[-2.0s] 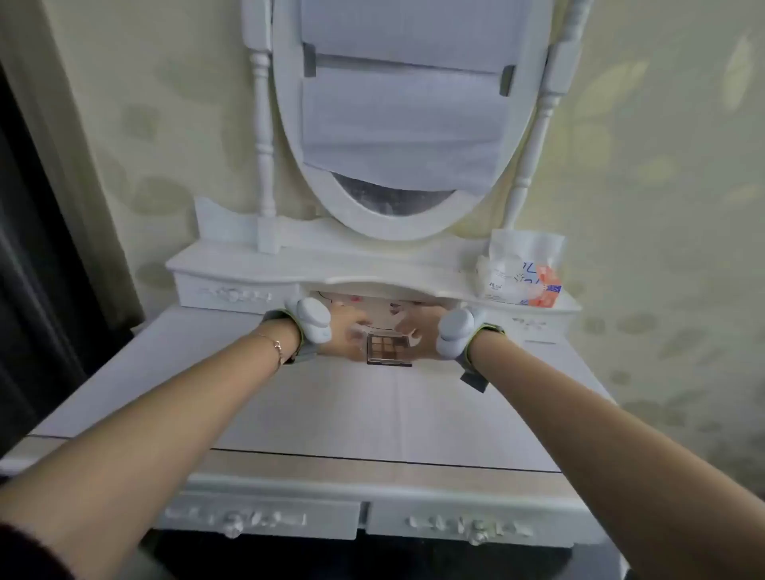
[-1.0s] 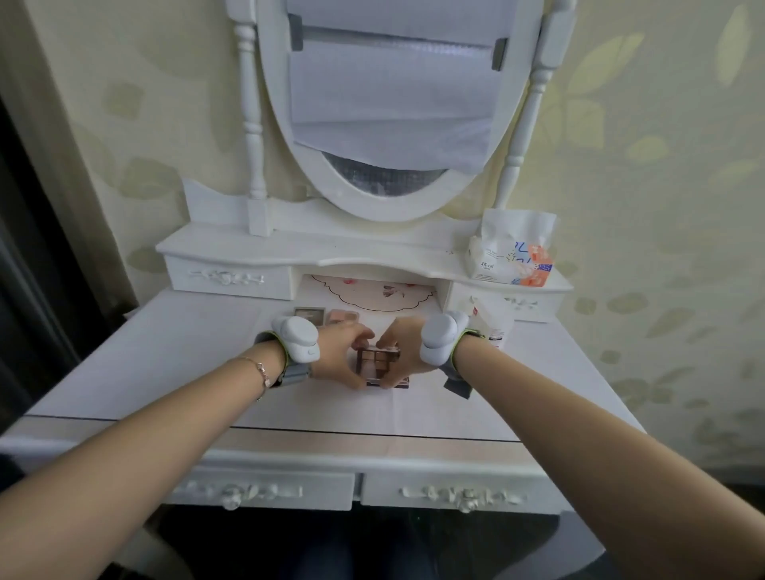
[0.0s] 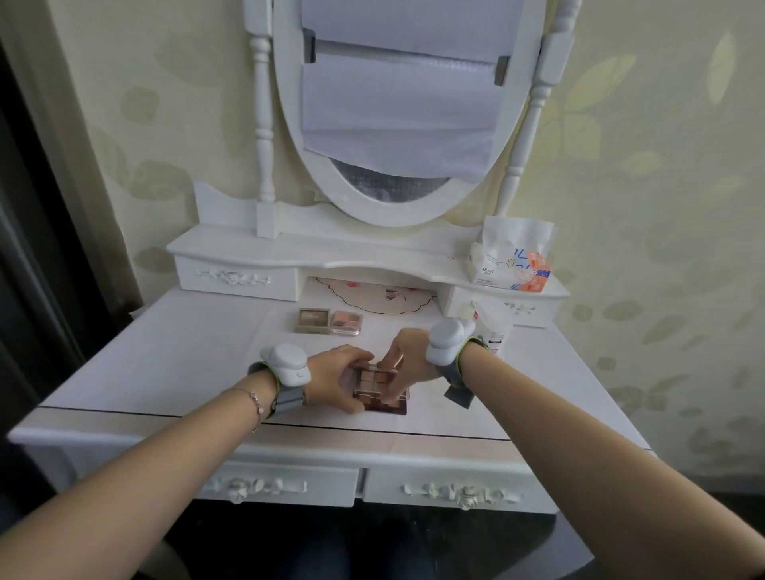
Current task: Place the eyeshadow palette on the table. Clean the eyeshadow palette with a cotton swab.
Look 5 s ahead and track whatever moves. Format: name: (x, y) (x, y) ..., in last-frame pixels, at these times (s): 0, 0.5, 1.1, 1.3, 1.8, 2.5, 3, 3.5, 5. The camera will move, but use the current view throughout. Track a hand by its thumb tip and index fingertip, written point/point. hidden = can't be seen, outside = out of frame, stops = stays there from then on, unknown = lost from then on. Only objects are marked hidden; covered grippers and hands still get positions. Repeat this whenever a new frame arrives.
left hand: (368, 411)/(371, 353) (374, 415)/(364, 340) (376, 406)/(370, 358) (378, 407)/(370, 358) (381, 403)/(371, 344) (502, 344)/(474, 292) (499, 332)/(483, 293) (501, 340)/(478, 295) (496, 293)/(494, 295)
right hand: (380, 398)/(383, 382) (397, 326)/(392, 352) (399, 328)/(398, 337) (403, 342)/(402, 347) (425, 309)/(422, 322) (489, 297)/(514, 280) (482, 309)/(505, 305) (495, 306)/(499, 306) (506, 302)/(507, 304)

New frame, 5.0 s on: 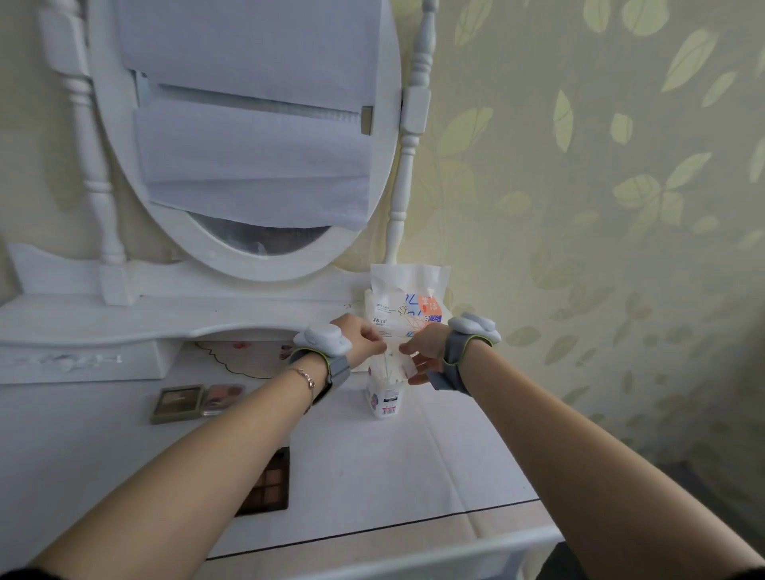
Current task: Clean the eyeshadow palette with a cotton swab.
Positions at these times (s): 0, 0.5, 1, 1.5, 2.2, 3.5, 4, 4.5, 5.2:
cotton swab: (387, 355) (356, 341) (333, 370) (324, 381) (298, 392) (307, 448) (307, 454) (307, 446) (309, 466)
left hand: (387, 345)/(384, 349) (348, 321)/(348, 323) (327, 346)/(324, 349) (318, 353)/(316, 357) (280, 378)/(276, 376) (222, 519)/(243, 448) stops
right hand: (400, 353)/(403, 352) (381, 359)/(399, 352) (379, 358)/(397, 335) (385, 360)/(397, 343) (290, 386)/(294, 397) (309, 444)/(305, 453) (310, 447)/(305, 457) (314, 441)/(309, 448) (313, 459)/(308, 469)

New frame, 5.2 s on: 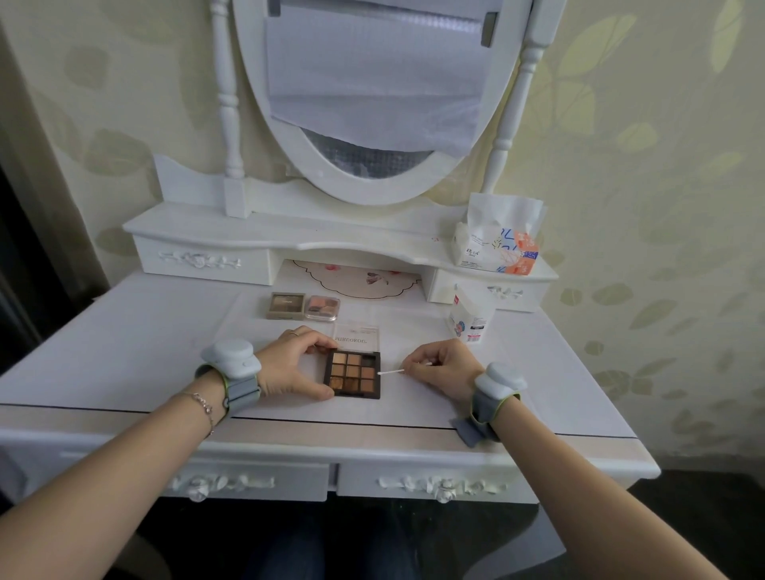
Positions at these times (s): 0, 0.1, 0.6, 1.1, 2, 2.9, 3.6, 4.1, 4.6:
cotton swab: (400, 370) (400, 365) (400, 364) (398, 370) (401, 379) (401, 387) (401, 368) (400, 381) (398, 379)
right hand: (403, 365)/(401, 371) (403, 360)/(401, 367) (404, 361)/(402, 367) (401, 365)/(400, 372) (404, 374)/(406, 383) (404, 382)/(405, 389) (407, 364)/(405, 373) (402, 379)/(405, 387) (403, 376)/(406, 384)

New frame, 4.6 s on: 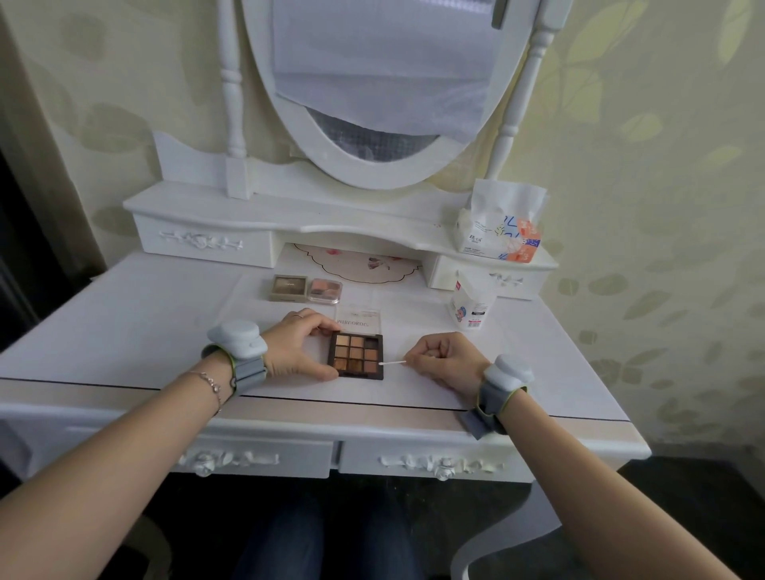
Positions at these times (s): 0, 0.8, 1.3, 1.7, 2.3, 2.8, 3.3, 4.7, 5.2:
cotton swab: (402, 361) (388, 336) (387, 337) (387, 339) (384, 354) (385, 350) (371, 336) (370, 352) (368, 363)
right hand: (406, 359)/(409, 366) (391, 332)/(390, 339) (390, 334)/(387, 341) (392, 337)/(388, 344) (388, 352)/(389, 359) (389, 347)/(388, 354) (375, 330)/(374, 339) (374, 347)/(374, 352) (373, 359)/(371, 364)

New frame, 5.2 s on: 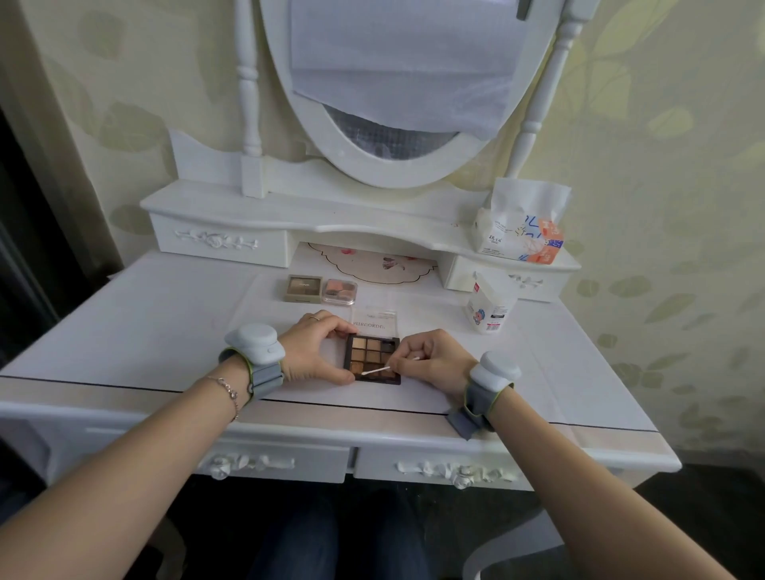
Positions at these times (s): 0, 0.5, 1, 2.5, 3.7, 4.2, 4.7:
cotton swab: (385, 367) (379, 335) (378, 339) (378, 339) (373, 353) (378, 343) (376, 351)
right hand: (390, 363)/(388, 369) (381, 332)/(379, 337) (378, 336)/(378, 342) (379, 338)/(378, 343) (375, 353)/(373, 358) (379, 343)/(376, 348) (378, 351)/(376, 357)

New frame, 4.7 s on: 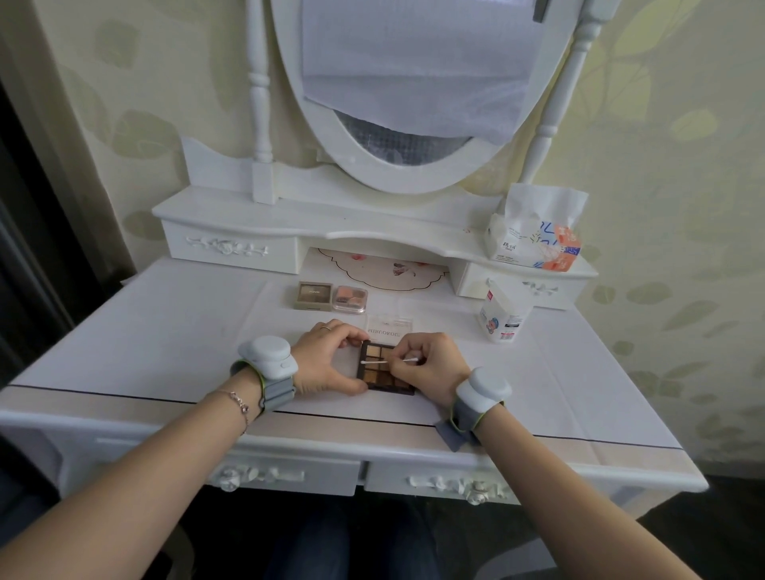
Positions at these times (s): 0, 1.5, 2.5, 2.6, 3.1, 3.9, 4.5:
cotton swab: (387, 361) (386, 374) (434, 342) (443, 344) (442, 344) (418, 334) (394, 338)
left hand: (368, 387)/(372, 337) (366, 387)/(371, 337) (371, 391)/(372, 341) (378, 403)/(373, 345) (378, 386)/(368, 361) (387, 392)/(388, 335) (393, 385)/(379, 331)
right hand: (389, 361)/(388, 367) (390, 373)/(390, 379) (444, 342)/(439, 349) (448, 345)/(443, 350) (437, 341)/(434, 347) (425, 334)/(418, 339) (403, 332)/(394, 337)

